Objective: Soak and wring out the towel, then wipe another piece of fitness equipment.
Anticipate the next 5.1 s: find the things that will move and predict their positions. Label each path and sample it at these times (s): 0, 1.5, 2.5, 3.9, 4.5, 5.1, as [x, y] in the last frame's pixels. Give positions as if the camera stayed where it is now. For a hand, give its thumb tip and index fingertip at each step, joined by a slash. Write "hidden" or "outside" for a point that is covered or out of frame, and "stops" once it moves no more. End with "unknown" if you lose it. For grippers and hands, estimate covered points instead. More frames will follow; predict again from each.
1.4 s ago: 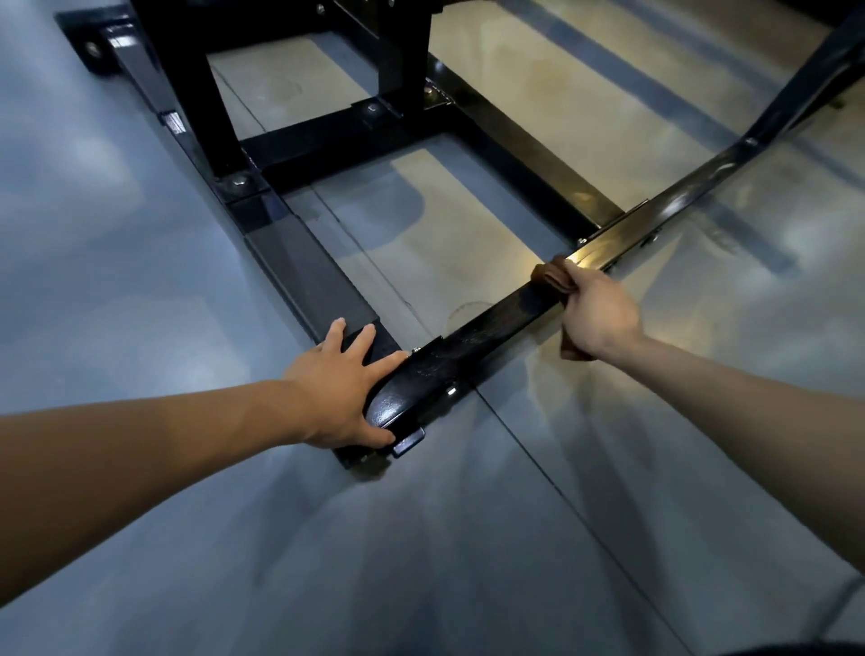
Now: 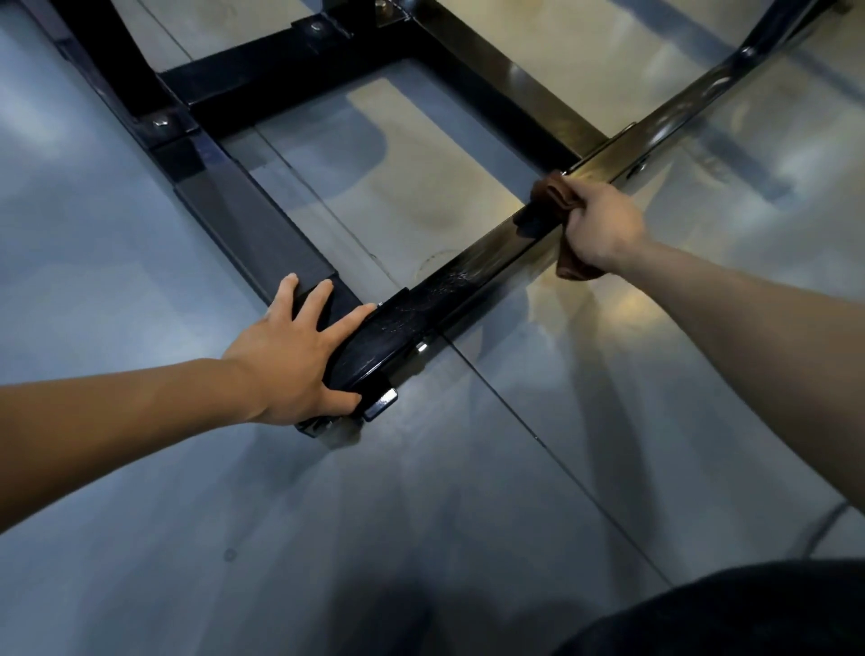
brown towel: [558, 203] [449, 281] [283, 425] [527, 252] [546, 209] [525, 223]
left hand: [370, 400]/[375, 296] [274, 401]/[325, 329] [274, 394]/[313, 302] [372, 391]/[335, 291] [390, 374]/[344, 291] [391, 347]/[341, 295]
right hand: [577, 208]/[564, 172] [470, 304]/[451, 249] [339, 435]/[275, 393] [546, 272]/[525, 218] [568, 230]/[557, 186] [543, 238]/[541, 191]

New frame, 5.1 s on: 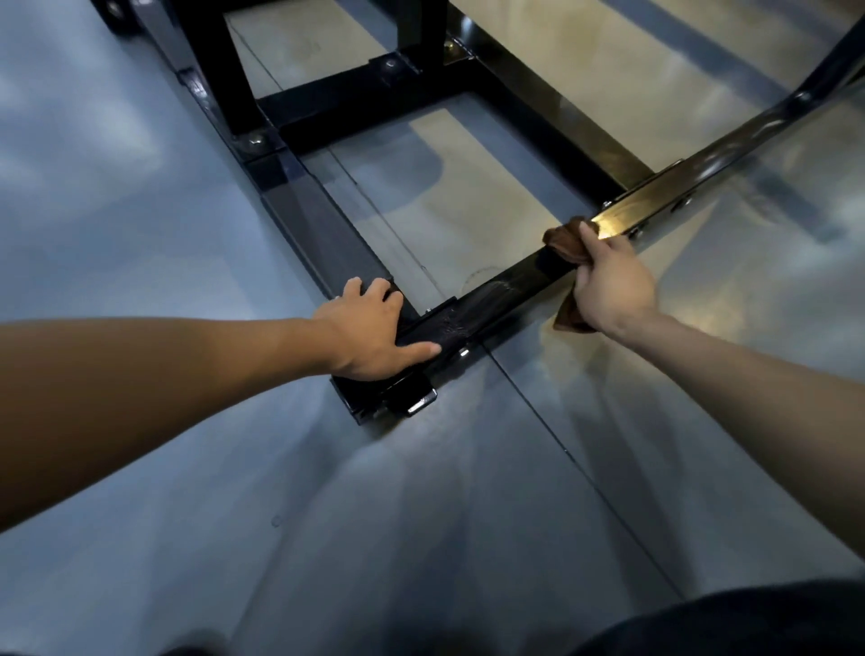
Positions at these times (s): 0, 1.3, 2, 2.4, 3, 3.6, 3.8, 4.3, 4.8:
brown towel: [569, 246] [413, 298] [453, 266] [501, 306] [359, 389] [334, 400] [434, 319] [403, 323] [435, 307]
left hand: [438, 348]/[395, 299] [391, 220]/[397, 295] [446, 284]/[432, 248] [400, 328]/[389, 314] [332, 349]/[383, 294] [307, 326]/[384, 295] [303, 319]/[384, 296] [302, 312]/[382, 292] [296, 308]/[377, 294]
right hand: [585, 261]/[586, 218] [402, 320]/[400, 266] [509, 227]/[428, 253] [517, 247]/[478, 289] [374, 419]/[362, 371] [362, 405]/[338, 375] [449, 338]/[442, 300] [413, 338]/[405, 307] [444, 320]/[439, 287]

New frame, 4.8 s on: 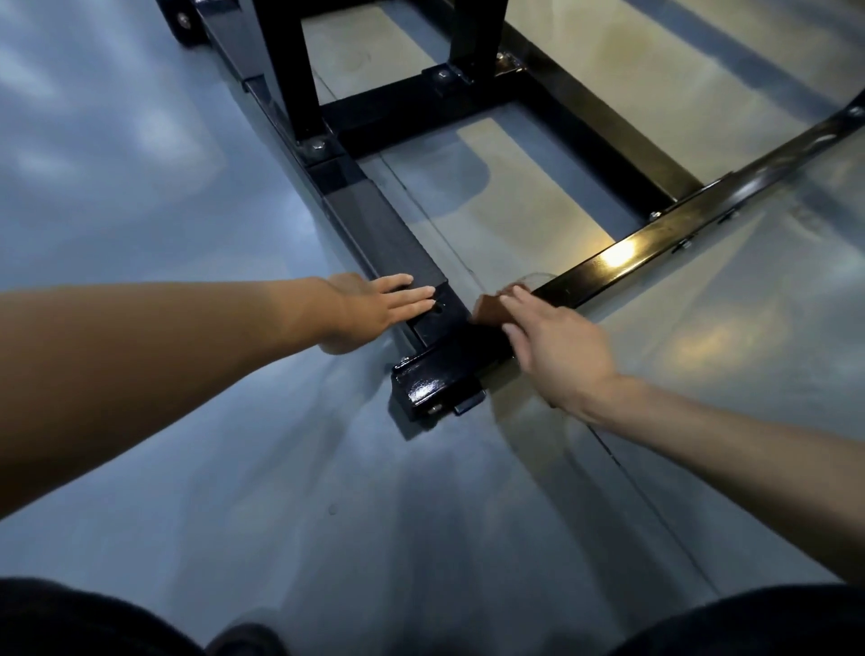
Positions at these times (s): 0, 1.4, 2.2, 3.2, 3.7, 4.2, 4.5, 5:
brown towel: [493, 310] [522, 312] [544, 282] [566, 274] [549, 286] [576, 284] [635, 244] [630, 249]
left hand: [358, 307]/[434, 296] [490, 373]/[467, 309] [498, 371]/[482, 313] [501, 370]/[483, 309] stops
right hand: [503, 322]/[498, 291] [535, 325]/[519, 291] [555, 290]/[553, 259] [574, 285]/[576, 256] [556, 297]/[557, 268] [579, 296]/[576, 264] [634, 244]/[641, 223] [634, 254]/[642, 233]

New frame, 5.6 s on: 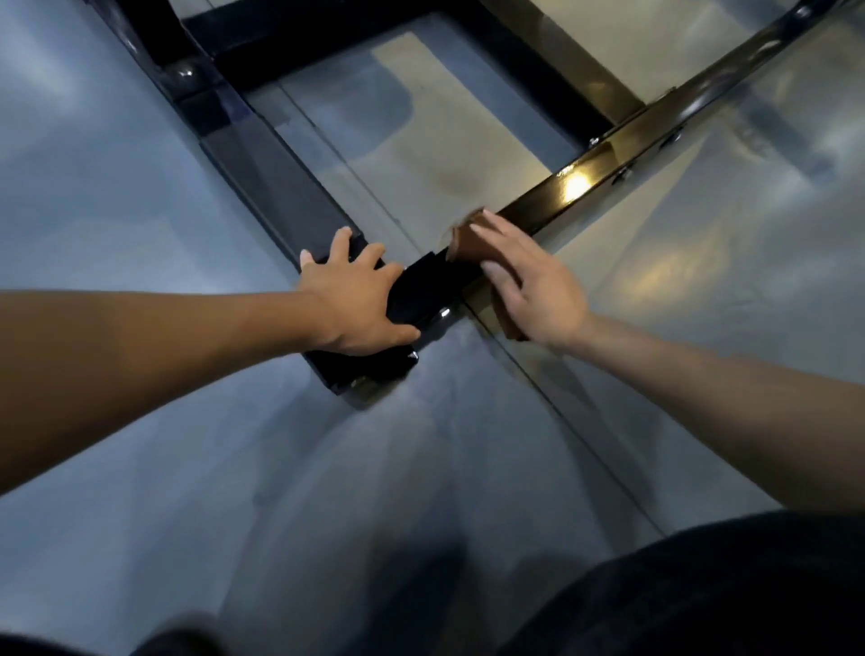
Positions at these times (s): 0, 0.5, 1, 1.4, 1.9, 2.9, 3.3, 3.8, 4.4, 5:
brown towel: [474, 249] [396, 305] [321, 368] [333, 336] [407, 286] [429, 293] [399, 284] [335, 361] [400, 306] [388, 299]
left hand: [421, 331]/[400, 265] [309, 312]/[349, 264] [270, 300]/[347, 276] [272, 291]/[348, 275] [283, 287]/[355, 273] [390, 225]/[385, 239] [375, 236]/[377, 241] [312, 279]/[330, 284] [287, 287]/[355, 240] [270, 282]/[327, 227]
right hand: [486, 265]/[476, 226] [407, 330]/[389, 283] [342, 386]/[315, 343] [355, 354]/[336, 304] [419, 307]/[412, 260] [413, 252]/[400, 289] [363, 310]/[406, 239] [369, 362]/[326, 312] [425, 313]/[401, 262] [388, 305]/[384, 265]

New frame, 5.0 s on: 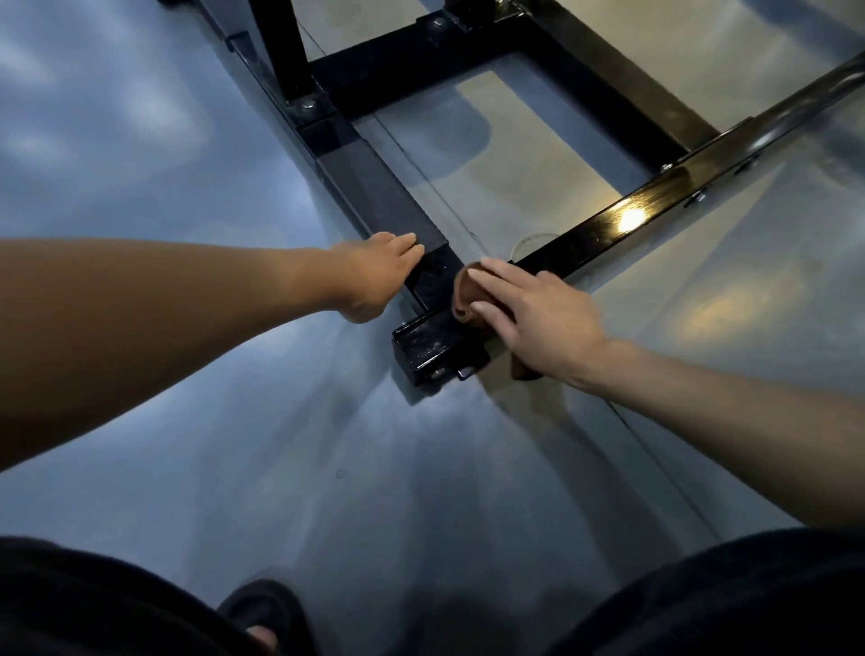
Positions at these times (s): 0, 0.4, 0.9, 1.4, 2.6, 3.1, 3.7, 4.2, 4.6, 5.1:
brown towel: [473, 299] [415, 345] [476, 316] [515, 289] [613, 227] [664, 195] [654, 203] [695, 180] [696, 178] [712, 165]
left hand: [370, 280]/[421, 234] [379, 285]/[409, 247] [418, 291]/[449, 252] [510, 308]/[474, 251] [563, 287]/[521, 277] [624, 245]/[573, 241] stops
right hand: [474, 303]/[470, 269] [420, 348]/[405, 315] [484, 325]/[471, 287] [516, 303]/[506, 268] [628, 227]/[609, 206] [672, 192]/[652, 171] [665, 208]/[645, 183] [705, 182]/[690, 159] [705, 172]/[687, 153] [724, 158]/[711, 140]

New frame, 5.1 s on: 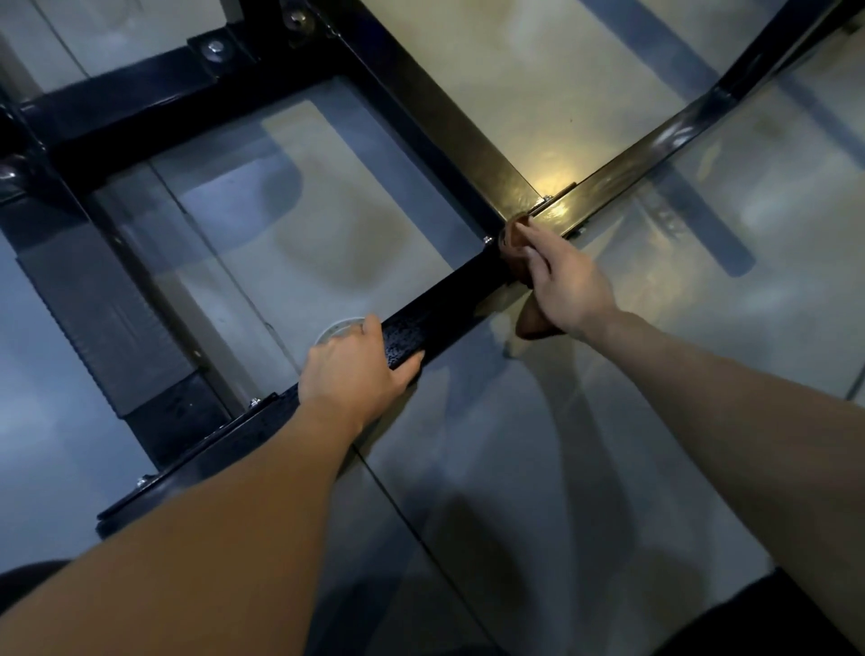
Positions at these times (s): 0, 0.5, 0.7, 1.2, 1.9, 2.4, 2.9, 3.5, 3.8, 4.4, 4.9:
brown towel: [519, 253] [505, 256] [450, 307] [462, 291] [385, 223] [365, 271] [442, 296] [432, 272] [408, 296] [407, 308] [415, 277]
left hand: [421, 348]/[373, 338] [420, 347]/[372, 339] [419, 376]/[374, 346] [404, 257]/[423, 165] [358, 101]/[370, 126] [378, 160]/[400, 167] [351, 306]/[347, 305] [335, 212]/[361, 188] [322, 210]/[316, 192] [369, 333]/[371, 292] [383, 226]/[380, 229]
right hand: [527, 250]/[520, 222] [517, 255]/[512, 226] [460, 303]/[445, 276] [434, 262]/[419, 273] [427, 247]/[416, 257] [439, 249]/[471, 192] [467, 230]/[452, 238] [491, 245]/[459, 241] [474, 241]/[489, 226] [448, 311]/[437, 282] [468, 267]/[450, 265]

